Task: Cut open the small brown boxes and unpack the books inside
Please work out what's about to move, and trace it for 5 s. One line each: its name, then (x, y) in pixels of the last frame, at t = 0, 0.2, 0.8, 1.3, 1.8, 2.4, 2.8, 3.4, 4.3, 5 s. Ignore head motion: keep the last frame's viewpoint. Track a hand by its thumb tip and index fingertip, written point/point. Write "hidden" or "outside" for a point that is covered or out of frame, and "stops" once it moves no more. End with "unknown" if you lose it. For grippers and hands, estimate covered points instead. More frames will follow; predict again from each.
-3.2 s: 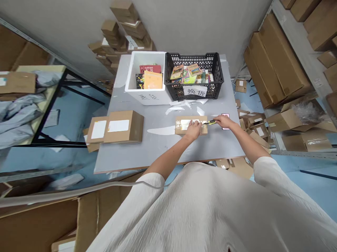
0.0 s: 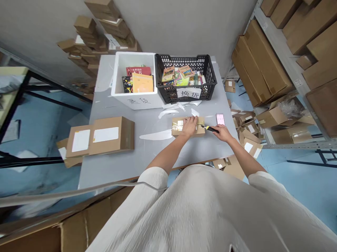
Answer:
small brown cardboard box: (188, 126) (188, 126) (188, 127) (188, 127) (188, 128) (189, 128) (190, 127) (184, 129) stops
black and yellow utility knife: (211, 129) (211, 129) (212, 127) (212, 122) (197, 120) (198, 130) (202, 125) (202, 126) (207, 128) (207, 129)
left hand: (194, 127)/(198, 117) (194, 127)/(198, 118) (194, 128)/(197, 118) (194, 129)/(195, 122) (185, 136)/(186, 133) (182, 130)/(185, 127) (198, 130)/(191, 121) (190, 137)/(194, 125) (193, 139)/(195, 131) (193, 139)/(195, 131)
right hand: (213, 132)/(210, 127) (212, 131)/(209, 126) (215, 129)/(213, 123) (212, 125)/(212, 121) (197, 125)/(197, 121) (198, 133)/(199, 131) (201, 128)/(202, 127) (200, 128)/(202, 129) (209, 129)/(208, 128) (209, 130)/(208, 131)

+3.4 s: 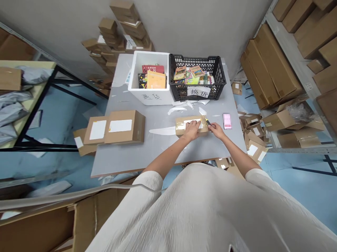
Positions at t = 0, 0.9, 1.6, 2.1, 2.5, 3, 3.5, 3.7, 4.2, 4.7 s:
black and yellow utility knife: (209, 124) (214, 126) (214, 127) (218, 127) (213, 129) (212, 129) (221, 122) (223, 125) (220, 127) (220, 121)
left hand: (197, 134)/(201, 123) (200, 136)/(202, 128) (200, 136)/(202, 128) (201, 133)/(202, 124) (196, 128)/(201, 118) (198, 128)/(200, 118) (198, 127)/(199, 120) (198, 128)/(199, 122) (190, 135)/(190, 126) (190, 134)/(189, 125)
right hand: (207, 125)/(209, 126) (215, 126)/(214, 126) (215, 128)/(214, 129) (217, 129)/(219, 129) (215, 132)/(214, 129) (214, 133)/(213, 128) (222, 127)/(222, 123) (223, 130)/(223, 126) (219, 133)/(220, 131) (217, 128)/(219, 126)

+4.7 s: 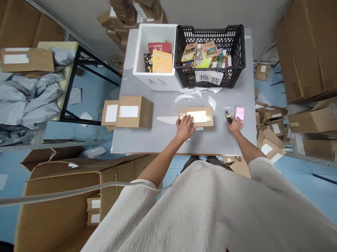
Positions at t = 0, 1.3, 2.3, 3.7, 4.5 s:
black and yellow utility knife: (229, 118) (214, 135) stops
left hand: (194, 127)/(194, 117) (185, 114)/(182, 110) (187, 126)/(188, 127) (190, 132)/(183, 114) (193, 132)/(191, 108)
right hand: (227, 122)/(230, 120) (214, 125)/(212, 122) (215, 115)/(215, 115) (207, 118)/(209, 105) (224, 118)/(230, 110)

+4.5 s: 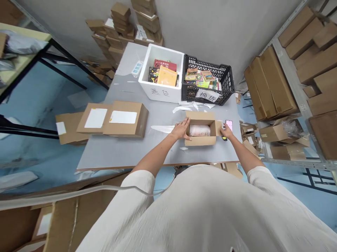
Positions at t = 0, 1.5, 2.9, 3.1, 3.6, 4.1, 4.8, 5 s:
small brown cardboard box: (201, 130) (203, 129) (199, 128) (195, 121) (171, 107) stops
small orange book: hidden hidden hidden hidden (204, 122) (201, 136) (202, 140) (201, 141)
white foam wrapping sheet: (200, 130) hidden (213, 125) (211, 120) (203, 122) (200, 137) (204, 140) (203, 141)
left hand: (192, 140)/(190, 119) (193, 142)/(191, 118) (194, 138)/(195, 138) (188, 131)/(189, 132) (170, 116)/(171, 115) (181, 131)/(186, 127) (195, 150)/(197, 146) (195, 150)/(197, 146)
right hand: (219, 128)/(222, 123) (196, 134)/(196, 133) (218, 123)/(217, 122) (218, 119)/(217, 119) (212, 119)/(213, 120) (207, 134)/(209, 137) (206, 134)/(203, 131) (208, 137)/(207, 135)

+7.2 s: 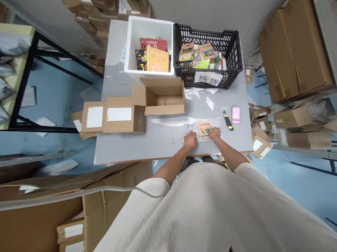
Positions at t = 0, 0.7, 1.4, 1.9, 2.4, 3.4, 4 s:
small orange book: (205, 130) (205, 131) (208, 129) (213, 128) stops
white foam wrapping sheet: (195, 130) (195, 130) (201, 130) (202, 129) (199, 125) (159, 85) (166, 91)
left hand: (195, 139)/(196, 135) (195, 137)/(196, 136) (202, 132)/(202, 130) (198, 133)/(201, 130) (195, 126)/(200, 124) (164, 97)/(165, 93) (165, 106)/(168, 99)
right hand: (208, 131)/(211, 131) (207, 130)/(210, 131) (212, 131)/(212, 132) (217, 129)/(217, 130) (199, 121)/(200, 121) (170, 97)/(169, 97) (179, 101)/(176, 96)

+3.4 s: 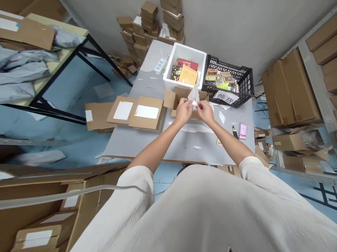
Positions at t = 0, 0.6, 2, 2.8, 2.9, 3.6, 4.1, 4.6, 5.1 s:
small orange book: (219, 141) (219, 141) (217, 139) (213, 140) (213, 140) (211, 136) (213, 135) (211, 130) (211, 132)
white foam wrapping sheet: (194, 96) (195, 101) (194, 104) stops
left hand: (192, 106)/(193, 102) (188, 113)/(191, 108) (215, 147)/(218, 141) (214, 147)/(215, 145) (217, 146)/(216, 144) (208, 141)/(207, 139) (207, 140)/(207, 137) (217, 131)/(214, 134) (213, 129)/(210, 132)
right hand: (196, 106)/(195, 106) (200, 111)/(198, 106) (222, 144)/(221, 141) (218, 143)/(220, 142) (217, 143)/(219, 142) (217, 141)/(218, 141) (218, 138)/(221, 139) (214, 139)/(214, 138) (216, 138)/(218, 138)

